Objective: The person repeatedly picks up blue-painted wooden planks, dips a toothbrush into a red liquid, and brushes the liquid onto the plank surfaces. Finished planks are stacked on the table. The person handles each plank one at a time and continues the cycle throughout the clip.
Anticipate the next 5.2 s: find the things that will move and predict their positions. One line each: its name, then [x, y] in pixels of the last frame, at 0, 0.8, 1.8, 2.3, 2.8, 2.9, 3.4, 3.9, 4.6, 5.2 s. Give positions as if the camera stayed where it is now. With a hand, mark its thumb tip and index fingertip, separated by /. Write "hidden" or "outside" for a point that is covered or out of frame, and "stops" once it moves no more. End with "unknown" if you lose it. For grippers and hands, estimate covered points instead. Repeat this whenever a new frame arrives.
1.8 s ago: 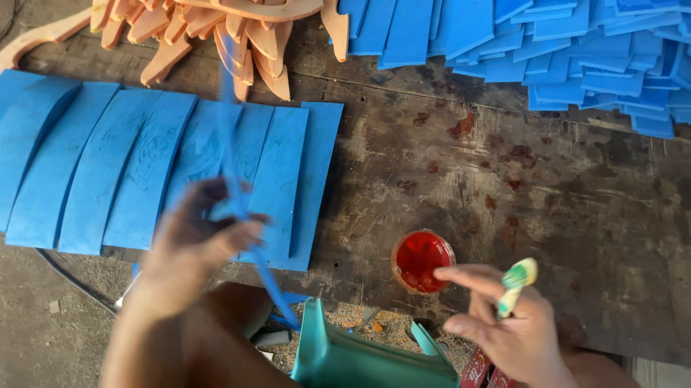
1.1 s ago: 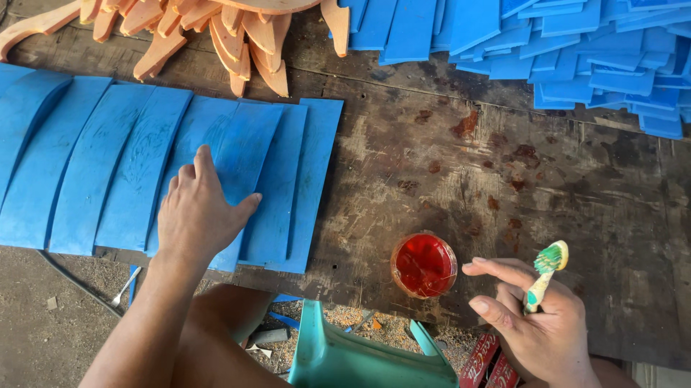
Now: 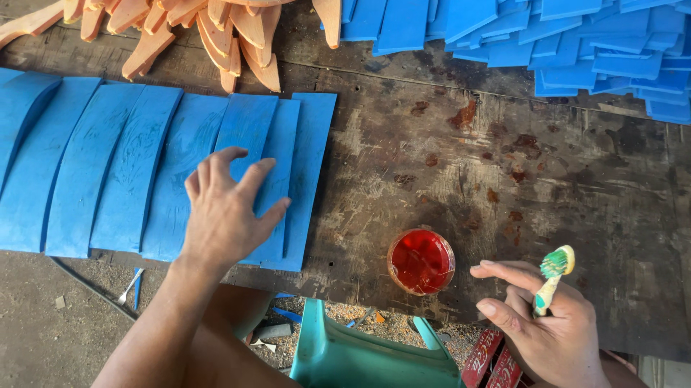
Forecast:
blue plank: [405, 24] [405, 24] outside [467, 41] [451, 147] [499, 117] [539, 237] [294, 134] [290, 142] [304, 147]
green and cream toothbrush: [548, 288] [547, 288] [575, 285] [595, 239] outside outside [620, 206] [445, 273] [447, 282] [431, 304]
left hand: [284, 206]/[269, 160] [280, 204]/[253, 164] [424, 38]/[373, 9] [358, 96]/[356, 82] [348, 170]/[365, 136] [355, 176]/[364, 148] [482, 345]/[460, 250] [287, 171]/[311, 139] [302, 161]/[326, 148] [312, 163]/[339, 155]
right hand: [485, 305]/[486, 266] [487, 304]/[488, 268] [515, 285]/[517, 256] [532, 244]/[536, 217] [650, 217]/[633, 204] [622, 207]/[607, 195] [536, 234]/[555, 194] [466, 300]/[459, 267] [473, 314]/[459, 276] [448, 336]/[441, 307]

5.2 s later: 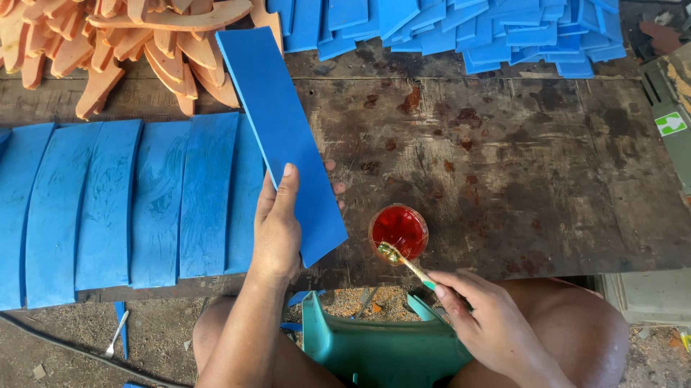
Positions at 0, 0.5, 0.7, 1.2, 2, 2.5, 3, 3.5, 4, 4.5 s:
blue plank: [282, 145] [279, 146] [281, 153] [372, 194] [386, 204] [385, 204] [387, 231] [391, 245] [397, 249] [407, 252]
green and cream toothbrush: [419, 274] [413, 307] [508, 221] [412, 206] [415, 261] [440, 239] [428, 255] [441, 237] [501, 183] [471, 190]
left hand: [288, 164]/[310, 154] [276, 162]/[300, 150] [261, 164]/[298, 152] [301, 199]/[368, 180] [307, 219]/[378, 197] [306, 220]/[376, 196] [323, 222]/[379, 202] [328, 246]/[390, 206] [342, 251]/[395, 213] [363, 270]/[406, 222]
right hand: [440, 298]/[428, 275] [443, 308]/[427, 306] [543, 242]/[502, 237] [427, 219]/[418, 203] [432, 274]/[420, 257] [456, 253]/[446, 236] [446, 269]/[434, 248] [455, 253]/[448, 236] [510, 197]/[517, 179] [484, 208]/[482, 186]

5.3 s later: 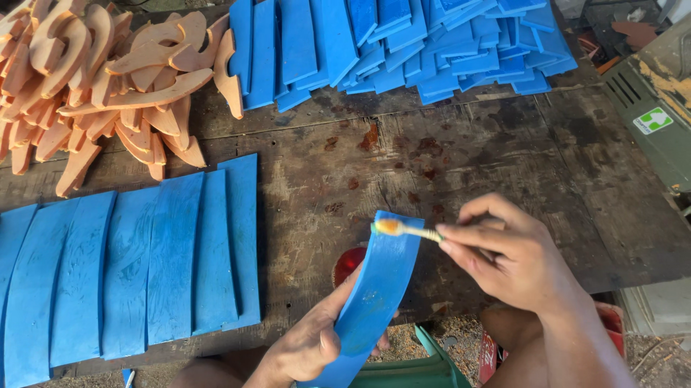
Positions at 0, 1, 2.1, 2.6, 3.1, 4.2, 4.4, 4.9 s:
blue plank: [373, 296] [362, 287] [363, 289] [353, 286] [334, 274] [326, 276] [328, 274] [315, 268]
green and cream toothbrush: [430, 235] [450, 214] [423, 245] [403, 262] [384, 301] [397, 315] [392, 309] [405, 319]
left hand: [321, 332]/[372, 259] [305, 295]/[367, 253] [288, 291]/[369, 256] [279, 266]/[363, 241] [277, 241]/[355, 239] [269, 247]/[348, 254] [268, 249]/[341, 240] [257, 253]/[330, 238]
right hand: [451, 250]/[444, 229] [461, 231]/[464, 212] [435, 262]/[428, 243] [413, 279]/[404, 263] [396, 313]/[385, 296] [414, 325]/[397, 310] [410, 321]/[398, 304] [423, 325]/[407, 310]

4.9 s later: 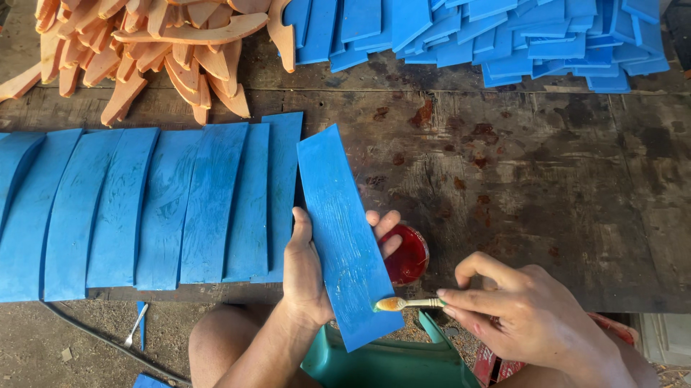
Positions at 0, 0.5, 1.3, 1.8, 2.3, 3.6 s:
blue plank: [348, 237] [356, 242] [309, 214] [426, 288] [320, 219] [320, 216]
green and cream toothbrush: [432, 303] [432, 285] [436, 254] [549, 175] [480, 231] [424, 297]
left hand: [291, 212]/[368, 210] [302, 216]/[377, 204] [241, 198]/[306, 161] [337, 237]/[409, 280] [285, 201]/[324, 184] [275, 191]/[333, 180]
right hand: [449, 312]/[436, 295] [449, 303]/[439, 285] [415, 299]/[408, 257] [506, 212]/[499, 200] [498, 261]/[489, 229] [446, 311]/[434, 298]

